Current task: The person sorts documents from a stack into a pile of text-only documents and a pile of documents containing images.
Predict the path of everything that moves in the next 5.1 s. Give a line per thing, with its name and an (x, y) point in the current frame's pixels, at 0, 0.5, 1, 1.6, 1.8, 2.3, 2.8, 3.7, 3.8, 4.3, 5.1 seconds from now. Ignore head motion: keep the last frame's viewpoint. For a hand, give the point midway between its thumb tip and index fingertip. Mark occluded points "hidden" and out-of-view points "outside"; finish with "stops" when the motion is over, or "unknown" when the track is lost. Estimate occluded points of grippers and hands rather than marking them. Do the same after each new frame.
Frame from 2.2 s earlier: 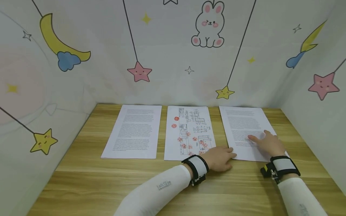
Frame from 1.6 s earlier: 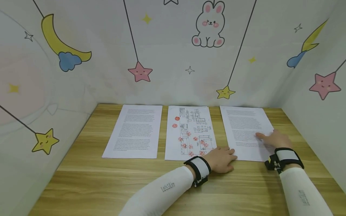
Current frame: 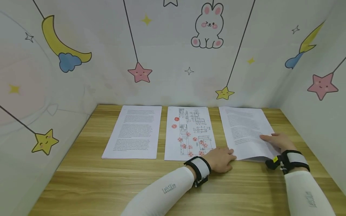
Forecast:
white text-only document: (248, 131) (249, 130) (249, 121) (220, 116) (215, 116) (200, 116) (183, 116) (155, 123) (153, 124) (143, 126) (136, 130)
left hand: (231, 162) (231, 160) (219, 135) (200, 124) (195, 123) (181, 122) (164, 124) (136, 129) (134, 129) (122, 129) (116, 133)
right hand: (264, 136) (267, 133) (264, 129) (236, 123) (229, 123) (215, 123) (198, 125) (168, 129) (167, 129) (157, 134) (151, 136)

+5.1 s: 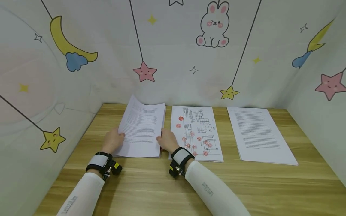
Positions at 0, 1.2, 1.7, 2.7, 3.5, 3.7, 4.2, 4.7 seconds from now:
left hand: (121, 132) (118, 134) (127, 127) (171, 124) (199, 134) (204, 138) (221, 150) (233, 161)
right hand: (155, 135) (157, 141) (168, 130) (228, 123) (256, 133) (261, 135) (262, 138) (261, 140)

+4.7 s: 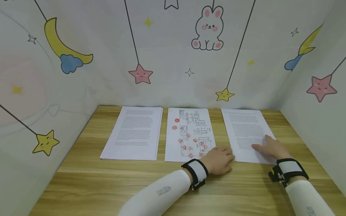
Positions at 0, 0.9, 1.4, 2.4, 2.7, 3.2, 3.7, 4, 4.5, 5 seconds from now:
white text-only document: (251, 134) (251, 134) (251, 134) (248, 134) (247, 131) (251, 128) (243, 125) (227, 125) (214, 119) (199, 115)
right hand: (256, 141) (257, 141) (256, 137) (258, 137) (250, 136) (255, 134) unknown

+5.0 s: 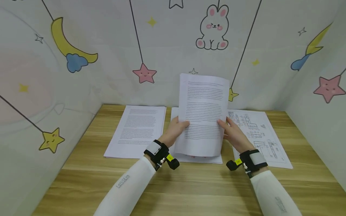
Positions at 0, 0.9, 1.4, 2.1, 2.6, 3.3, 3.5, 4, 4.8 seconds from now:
white text-only document: (203, 115) (173, 115) (156, 119) (140, 128) (140, 131) (141, 132) (137, 131) stops
left hand: (187, 119) (157, 117) (138, 119) (121, 125) (120, 128) (120, 127) (126, 123) (151, 119) (181, 128)
right hand: (216, 117) (186, 118) (169, 122) (156, 128) (156, 130) (157, 133) (159, 131) (175, 121) (221, 124)

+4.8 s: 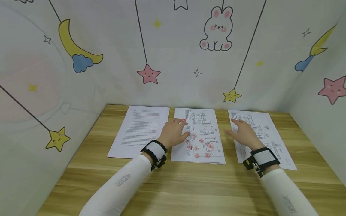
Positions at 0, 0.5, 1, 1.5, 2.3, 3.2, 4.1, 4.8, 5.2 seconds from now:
technical drawing sheet: (258, 137) (258, 137) (258, 137) (258, 137) (253, 134) (252, 125) (212, 117) (197, 122) (196, 128)
left hand: (185, 128) (208, 138) (230, 158) (241, 163) unknown
right hand: (224, 125) (246, 131) (264, 139) (269, 139) (256, 138) (255, 128) (215, 121) (211, 119) (208, 126)

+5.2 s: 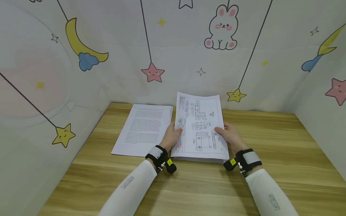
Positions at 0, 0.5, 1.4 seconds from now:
left hand: (177, 124) (178, 128) (178, 134)

